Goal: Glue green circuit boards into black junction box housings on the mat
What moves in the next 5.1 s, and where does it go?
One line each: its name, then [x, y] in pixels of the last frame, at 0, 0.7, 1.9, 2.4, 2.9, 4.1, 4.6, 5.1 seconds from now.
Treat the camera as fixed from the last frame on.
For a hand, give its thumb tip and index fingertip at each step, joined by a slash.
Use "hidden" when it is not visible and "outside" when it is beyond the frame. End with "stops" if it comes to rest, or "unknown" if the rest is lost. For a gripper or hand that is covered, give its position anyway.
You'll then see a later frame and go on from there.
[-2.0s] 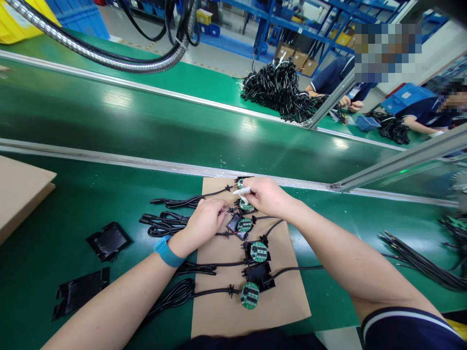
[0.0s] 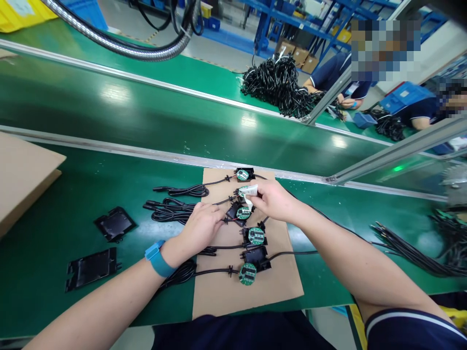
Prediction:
white glue tube: [248, 193] [235, 199] [268, 217] [262, 221] [278, 223] [263, 229] [280, 234] [261, 258]
green circuit board with black housing and cables: [256, 235] [256, 235] [258, 238] [259, 238] [260, 237] [261, 241] [263, 242] [260, 250]
left hand: [222, 221]/[223, 223] [222, 221]/[223, 223] [230, 244]/[232, 239] [231, 247]/[232, 249] [231, 246]/[231, 250] [232, 246]/[231, 249] [231, 247]/[231, 249] [233, 278]/[235, 272]
right hand: [252, 197]/[253, 201] [238, 201]/[242, 206] [265, 219]/[269, 226] [264, 223]/[265, 229] [274, 225]/[280, 232] [268, 230]/[266, 235] [279, 234]/[281, 241] [260, 261]/[267, 270]

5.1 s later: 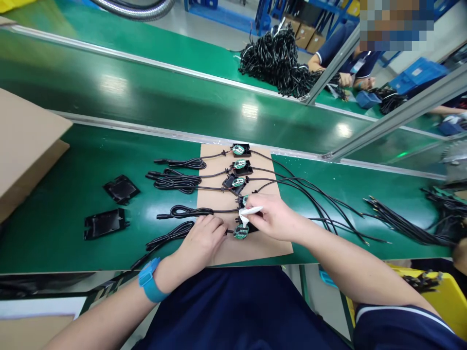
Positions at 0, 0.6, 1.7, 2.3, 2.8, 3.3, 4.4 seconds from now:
white glue tube: [250, 212] [240, 216] [244, 219] [233, 223] [241, 220] [241, 223] hidden
right hand: [248, 214]/[254, 220] [243, 217]/[247, 221] [242, 220]/[246, 225] [232, 223]/[238, 227] [241, 221]/[246, 225] [243, 223]/[249, 228] unknown

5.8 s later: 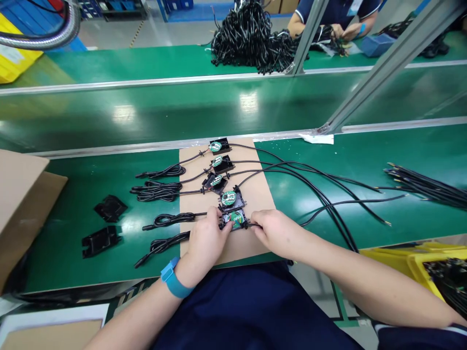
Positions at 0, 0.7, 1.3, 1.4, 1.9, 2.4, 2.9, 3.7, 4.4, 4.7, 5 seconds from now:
left hand: [228, 222]/[221, 216] [229, 224]/[224, 216] [230, 225]/[226, 213] [230, 225]/[226, 214] [229, 225]/[226, 211] [230, 225]/[226, 217] [230, 224]/[226, 218] [218, 229]/[221, 233] [216, 229]/[224, 230] [216, 229]/[222, 237] [222, 227]/[218, 237]
right hand: [255, 227]/[253, 229] [245, 226]/[249, 225] [248, 220]/[249, 224] [249, 221]/[250, 226] [245, 218]/[253, 221] [239, 223]/[248, 218] [244, 234]/[241, 222] [236, 222]/[244, 215] [237, 223]/[244, 216] [240, 222]/[243, 217] [231, 225]/[243, 213]

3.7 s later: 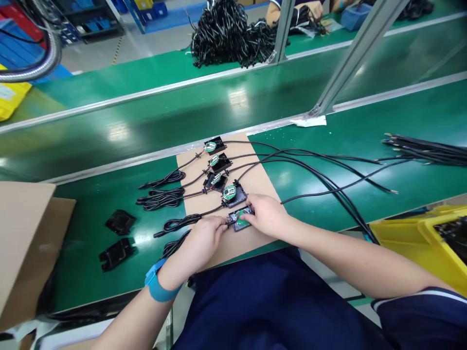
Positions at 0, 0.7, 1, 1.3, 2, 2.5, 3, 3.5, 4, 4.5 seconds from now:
left hand: [225, 226]/[229, 229] [223, 226]/[231, 226] [223, 226]/[230, 232] [229, 223]/[226, 233] [231, 222]/[227, 233] [225, 210]/[220, 204] [220, 198]/[219, 194] [232, 198]/[224, 194] [231, 203]/[224, 197] [232, 202]/[227, 196]
right hand: [242, 216]/[248, 208] [243, 217]/[248, 210] [245, 216]/[248, 210] [237, 220]/[247, 206] [238, 221]/[246, 207] [241, 181]/[234, 180] [255, 187]/[255, 194] [251, 201]/[250, 203] [245, 198]/[248, 197] [243, 193]/[248, 196]

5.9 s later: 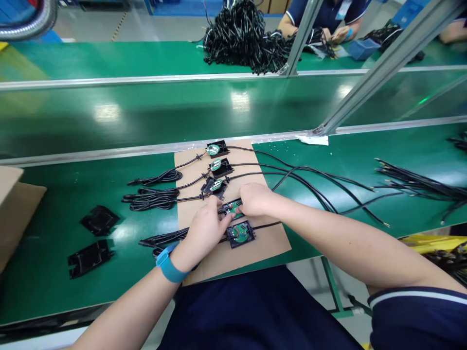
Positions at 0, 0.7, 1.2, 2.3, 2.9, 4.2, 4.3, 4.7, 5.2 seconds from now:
green circuit board with black housing and cables: [215, 186] [215, 186] [215, 186] [215, 186] [216, 191] [221, 195] [221, 196] stops
left hand: [230, 213]/[224, 207] [226, 214]/[219, 226] [228, 214]/[220, 222] [208, 208]/[203, 197] [207, 200]/[201, 198] [217, 195]/[213, 190] stops
right hand: [236, 212]/[244, 203] [240, 211]/[236, 200] [227, 214]/[234, 197] [237, 196]/[233, 193] [232, 192]/[235, 195] [235, 202]/[236, 206] [235, 201]/[236, 206] [235, 197]/[235, 202] [232, 199]/[233, 199]

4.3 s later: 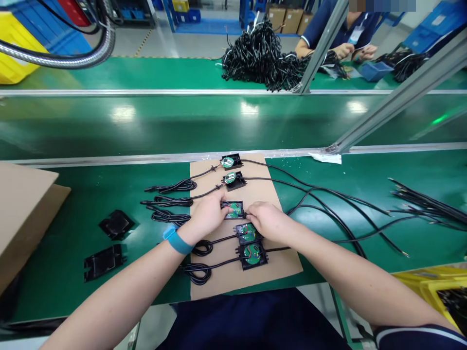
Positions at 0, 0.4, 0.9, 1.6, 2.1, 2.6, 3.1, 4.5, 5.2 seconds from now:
left hand: [229, 208]/[225, 204] [228, 209]/[226, 205] [229, 210]/[226, 205] [220, 215]/[216, 214] [218, 211]/[217, 219] [214, 214]/[216, 218] [214, 215]/[216, 218] [227, 208]/[223, 204] [221, 182]/[220, 181]
right hand: [248, 216]/[248, 220] [247, 211]/[247, 216] [246, 213]/[246, 212] [238, 220]/[236, 218] [241, 217]/[227, 207] [236, 219]/[226, 209] [235, 219]/[227, 210] [240, 212]/[236, 207] [248, 190]/[244, 191]

